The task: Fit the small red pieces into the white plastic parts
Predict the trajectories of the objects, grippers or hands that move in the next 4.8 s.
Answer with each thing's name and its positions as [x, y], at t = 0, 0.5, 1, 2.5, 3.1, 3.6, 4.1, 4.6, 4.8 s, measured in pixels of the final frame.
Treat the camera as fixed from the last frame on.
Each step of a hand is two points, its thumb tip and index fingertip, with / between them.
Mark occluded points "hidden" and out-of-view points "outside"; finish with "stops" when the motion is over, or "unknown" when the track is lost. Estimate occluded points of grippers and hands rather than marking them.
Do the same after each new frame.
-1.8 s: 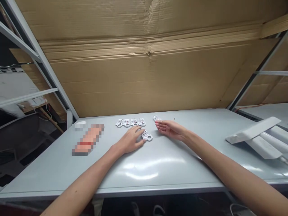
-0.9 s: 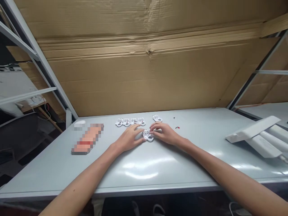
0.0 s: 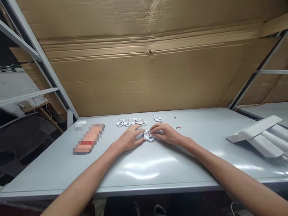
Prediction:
white plastic part: [149, 136] [149, 136] [152, 132] [148, 121] stops
white plastic part: [158, 118] [158, 118] [158, 118] [158, 118] [160, 121] [158, 126] [143, 137] stops
small red piece: [179, 127] [179, 127] [179, 127] [179, 127] hidden hidden hidden [176, 127] [167, 128]
left hand: [146, 139]/[147, 133] [146, 140]/[146, 133] [143, 139]/[140, 128] [144, 139]/[141, 131] [139, 134]/[137, 125] [128, 125]/[121, 126] [129, 125]/[124, 125] [146, 142]/[145, 130] [145, 142]/[144, 129]
right hand: [152, 134]/[149, 137] [152, 134]/[149, 136] [152, 136]/[147, 130] [147, 131]/[146, 127] [158, 131]/[156, 128] [161, 130]/[158, 126] [158, 129]/[154, 127] [179, 128]/[180, 130] [169, 129]/[169, 132]

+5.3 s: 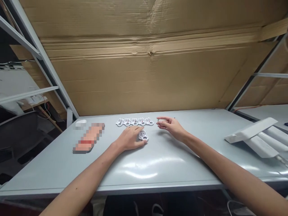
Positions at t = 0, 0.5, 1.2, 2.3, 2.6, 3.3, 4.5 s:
white plastic part: [143, 136] [143, 135] [149, 136] [149, 135] [149, 136] [159, 129] [155, 119]
small red piece: [158, 122] [158, 123] [150, 134] [150, 132] hidden hidden hidden
left hand: [146, 142]/[144, 129] [146, 141]/[142, 132] [146, 143]/[147, 134] [147, 140]/[148, 134] [146, 139]/[148, 133] [127, 124]/[127, 122] [132, 128]/[129, 123]
right hand: [158, 122]/[156, 120] [160, 120]/[158, 121] [152, 135]/[150, 136] [152, 133]/[150, 135] [153, 134]/[149, 135] [162, 133]/[156, 127] [154, 131]/[152, 122]

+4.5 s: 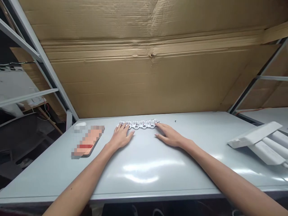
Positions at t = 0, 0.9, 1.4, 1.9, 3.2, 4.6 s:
white plastic part: [136, 125] [142, 125] stops
white plastic part: [144, 125] [149, 125] stops
white plastic part: [151, 124] [155, 123] stops
white plastic part: [156, 122] [161, 122] [162, 123] stops
left hand: [133, 131]/[129, 125] [142, 135]/[139, 127] [144, 135]/[141, 128] [142, 138]/[140, 130] [146, 143]/[147, 140] [146, 145]/[146, 140]
right hand: [155, 134]/[153, 125] [154, 137]/[151, 127] [152, 138]/[150, 127] [153, 137]/[150, 130] [153, 144]/[149, 134] [153, 145]/[150, 135]

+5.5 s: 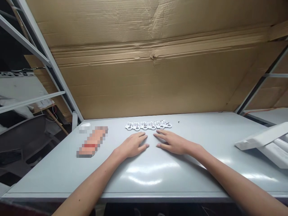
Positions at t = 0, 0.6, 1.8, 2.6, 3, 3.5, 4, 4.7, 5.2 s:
white plastic part: [129, 126] [130, 126] [149, 140] [150, 139] [149, 139] [148, 139] [127, 129] [128, 127] [129, 126]
white plastic part: [137, 126] [137, 126] [137, 126] [137, 126] [137, 126] [137, 126] [137, 126] [137, 126] [138, 134]
small red piece: hidden hidden hidden [158, 127] [162, 126] [163, 126] [171, 130] [173, 132] [173, 132]
left hand: [149, 146]/[149, 140] [132, 128]/[130, 118] [149, 145]/[148, 138] [152, 143]/[150, 137] [151, 144]/[150, 136] [150, 145]/[149, 135] [130, 133]/[129, 126] [139, 134]/[139, 126] [143, 137]/[143, 132]
right hand: [157, 146]/[153, 136] [157, 146]/[153, 137] [156, 141]/[151, 140] [158, 126]/[156, 128] [165, 128]/[162, 124] [164, 127]/[163, 123] [171, 132]/[167, 133] [154, 149]/[149, 143] [156, 151]/[150, 144]

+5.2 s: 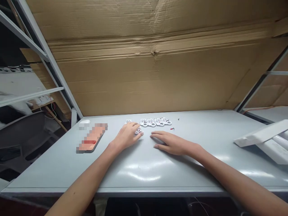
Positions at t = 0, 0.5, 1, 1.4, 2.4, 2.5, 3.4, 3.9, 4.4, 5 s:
white plastic part: [138, 130] [151, 135] [154, 138] [153, 137] [153, 138] [153, 137] [135, 126] [136, 123] stops
white plastic part: [144, 122] [144, 122] [144, 122] [144, 122] [144, 122] [144, 122] [144, 122] [144, 122] [145, 122] [154, 133]
small red piece: hidden hidden hidden [157, 126] [165, 123] [169, 123] [172, 129] [172, 129] [172, 129] hidden
left hand: [143, 133]/[142, 129] [149, 139]/[149, 134] [156, 142]/[154, 136] [153, 142]/[152, 135] [156, 146]/[155, 133] [157, 146]/[155, 134] [139, 130]/[138, 122] [143, 133]/[141, 128] [149, 135]/[147, 126] [155, 146]/[158, 141]
right hand: [155, 147]/[149, 140] [156, 138]/[151, 134] [156, 136]/[153, 139] [158, 125]/[156, 128] [166, 121]/[164, 122] [167, 123]/[165, 123] [156, 139]/[152, 139] [156, 141]/[151, 136] [156, 141]/[150, 136] [159, 135]/[154, 133]

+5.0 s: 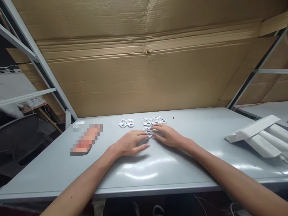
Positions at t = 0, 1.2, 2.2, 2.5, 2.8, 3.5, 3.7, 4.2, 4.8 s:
white plastic part: [148, 133] [148, 137] [145, 136] [145, 136] [145, 137] [143, 136] [143, 135] [142, 133] [141, 130]
small red piece: hidden [151, 127] [156, 124] [153, 124] [156, 126] [159, 137] [158, 133] [156, 123] hidden
left hand: [149, 146]/[152, 140] [149, 141]/[147, 136] [146, 140]/[145, 135] [146, 140]/[146, 134] [146, 140]/[146, 135] [144, 139]/[143, 134] [144, 139]/[143, 135] [142, 136]/[143, 129] [143, 141]/[146, 138]
right hand: [153, 134]/[148, 132] [153, 128]/[149, 130] [157, 121]/[160, 125] [155, 121]/[154, 127] [156, 122]/[156, 128] [161, 138]/[160, 140] [158, 134]/[158, 136] [159, 122]/[156, 121] unknown

